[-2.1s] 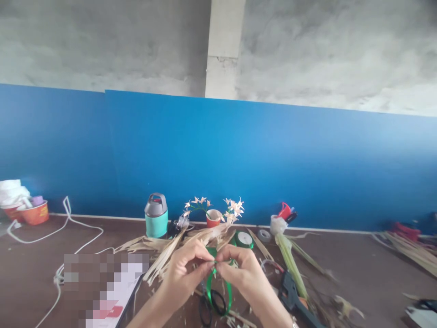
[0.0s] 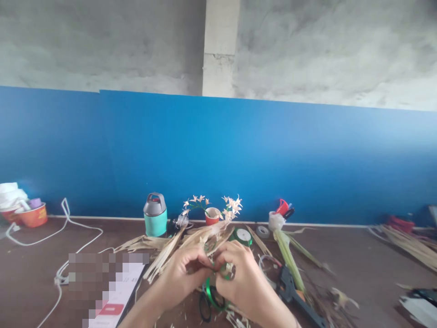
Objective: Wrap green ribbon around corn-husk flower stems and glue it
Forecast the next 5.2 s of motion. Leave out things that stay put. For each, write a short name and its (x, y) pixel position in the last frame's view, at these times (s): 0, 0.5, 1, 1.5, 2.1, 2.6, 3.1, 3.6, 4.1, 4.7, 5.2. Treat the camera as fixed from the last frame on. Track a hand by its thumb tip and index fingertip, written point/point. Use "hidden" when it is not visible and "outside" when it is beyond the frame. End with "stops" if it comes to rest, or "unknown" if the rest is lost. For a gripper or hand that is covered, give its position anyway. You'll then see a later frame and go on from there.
corn-husk flower with stem: (227, 270) (229, 268) (229, 269) (232, 267) (228, 268) (219, 266) (228, 268) (229, 270) (224, 271) (229, 266) (230, 267)
left hand: (214, 270)/(214, 274) (215, 269)/(213, 274) (215, 275)/(217, 276) (216, 272)/(213, 272) (213, 268)/(209, 273) (212, 268)/(212, 270) (208, 278)/(216, 280) (213, 282)/(215, 283) (207, 270)/(213, 271) (214, 265)/(208, 264) (213, 268)/(209, 270)
right hand: (226, 276)/(217, 279) (225, 278)/(217, 274) (226, 276)/(218, 280) (224, 275)/(218, 280) (223, 272)/(217, 269) (223, 266)/(218, 268) (225, 280)/(220, 282) (226, 287)/(217, 289) (222, 270)/(217, 276) (221, 269)/(216, 274) (218, 272)/(215, 281)

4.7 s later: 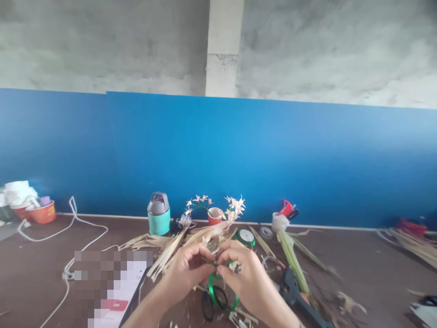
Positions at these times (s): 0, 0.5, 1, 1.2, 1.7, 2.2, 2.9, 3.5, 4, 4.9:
corn-husk flower with stem: (232, 266) (233, 267) (224, 264) (223, 265) (228, 268) (236, 270) (236, 271) (211, 248) stops
green ribbon: (212, 289) (212, 288) (212, 285) (212, 285) (213, 293) (215, 286) (218, 295) (216, 289) (195, 283) (211, 291)
left hand: (217, 265)/(211, 264) (216, 268)/(212, 270) (216, 263)/(213, 268) (217, 261)/(214, 266) (220, 262)/(214, 265) (212, 272)/(214, 281) (216, 273)/(214, 288) (217, 271)/(211, 270) (203, 245)/(207, 245) (207, 263)/(205, 268)
right hand: (224, 269)/(218, 274) (221, 272)/(218, 280) (225, 266)/(220, 271) (224, 265)/(219, 271) (226, 265)/(220, 270) (231, 282)/(221, 281) (232, 285)/(226, 284) (216, 263)/(213, 265) (217, 256)/(212, 265) (221, 256)/(216, 266)

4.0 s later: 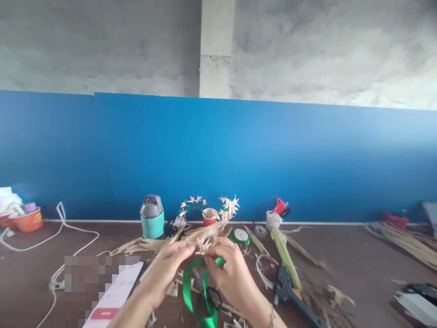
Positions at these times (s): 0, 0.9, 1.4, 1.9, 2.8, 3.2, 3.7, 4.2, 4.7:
green ribbon: (188, 285) (205, 292) (202, 297) (203, 303) stops
left hand: (196, 246)/(201, 246) (201, 264)/(199, 270) (205, 261)/(206, 271) (206, 277)/(209, 268) (212, 279)/(206, 280) (211, 271)/(204, 276) (208, 272)/(205, 276) stops
right hand: (210, 257)/(205, 266) (215, 256)/(210, 267) (214, 260)/(214, 271) (214, 272)/(210, 279) (216, 272)/(216, 277) (206, 261)/(210, 266) (204, 263)/(211, 267) (206, 263)/(212, 270) (206, 266)/(213, 272)

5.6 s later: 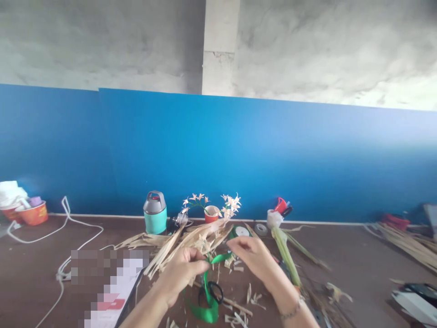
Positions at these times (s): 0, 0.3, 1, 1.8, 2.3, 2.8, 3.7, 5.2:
black hot glue gun: (286, 278) (283, 279) (271, 261) (241, 268) (235, 275) (236, 276) hidden (237, 277)
left hand: (206, 264)/(205, 264) (209, 261)/(204, 266) stops
right hand: (230, 242)/(228, 248) (295, 289)/(287, 280) (271, 267)/(267, 257) (232, 270)/(236, 259) (226, 275)/(227, 278) (226, 277)/(227, 280) unknown

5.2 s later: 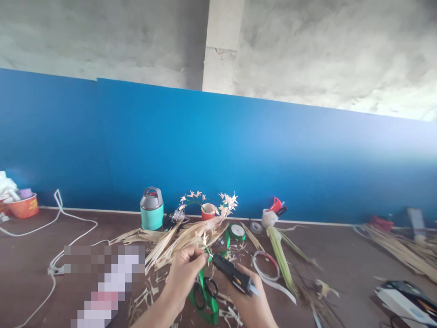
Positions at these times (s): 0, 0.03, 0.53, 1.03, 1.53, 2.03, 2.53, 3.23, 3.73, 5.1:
corn-husk flower with stem: (203, 241) (203, 241) (203, 241) (202, 239) (202, 240) (201, 240) (204, 242) (210, 250) (210, 250) (198, 241)
green ribbon: (204, 288) (204, 288) (204, 288) (204, 288) (204, 288) (204, 287) (205, 289) (211, 303) (212, 302) (203, 278)
black hot glue gun: (233, 273) (233, 273) (234, 273) (233, 274) (233, 274) (233, 274) (240, 269) (243, 265) (242, 268) hidden
left hand: (207, 255)/(203, 267) (207, 255)/(203, 267) (208, 255)/(204, 266) (207, 254)/(201, 266) (207, 253)/(202, 266) (206, 253)/(201, 266) (209, 255)/(202, 267) (220, 265)/(216, 276) (215, 260)/(215, 275) (205, 250)/(205, 264)

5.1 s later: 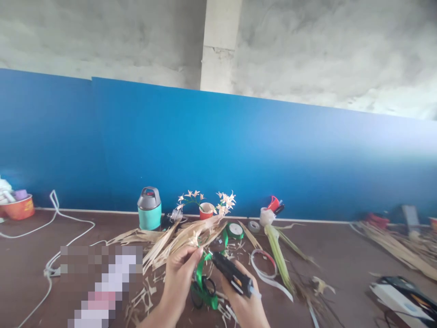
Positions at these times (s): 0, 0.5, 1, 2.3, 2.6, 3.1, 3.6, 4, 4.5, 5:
black hot glue gun: hidden (228, 274) hidden (228, 275) (227, 275) (225, 277) (243, 268) (254, 262) (246, 316) (245, 284)

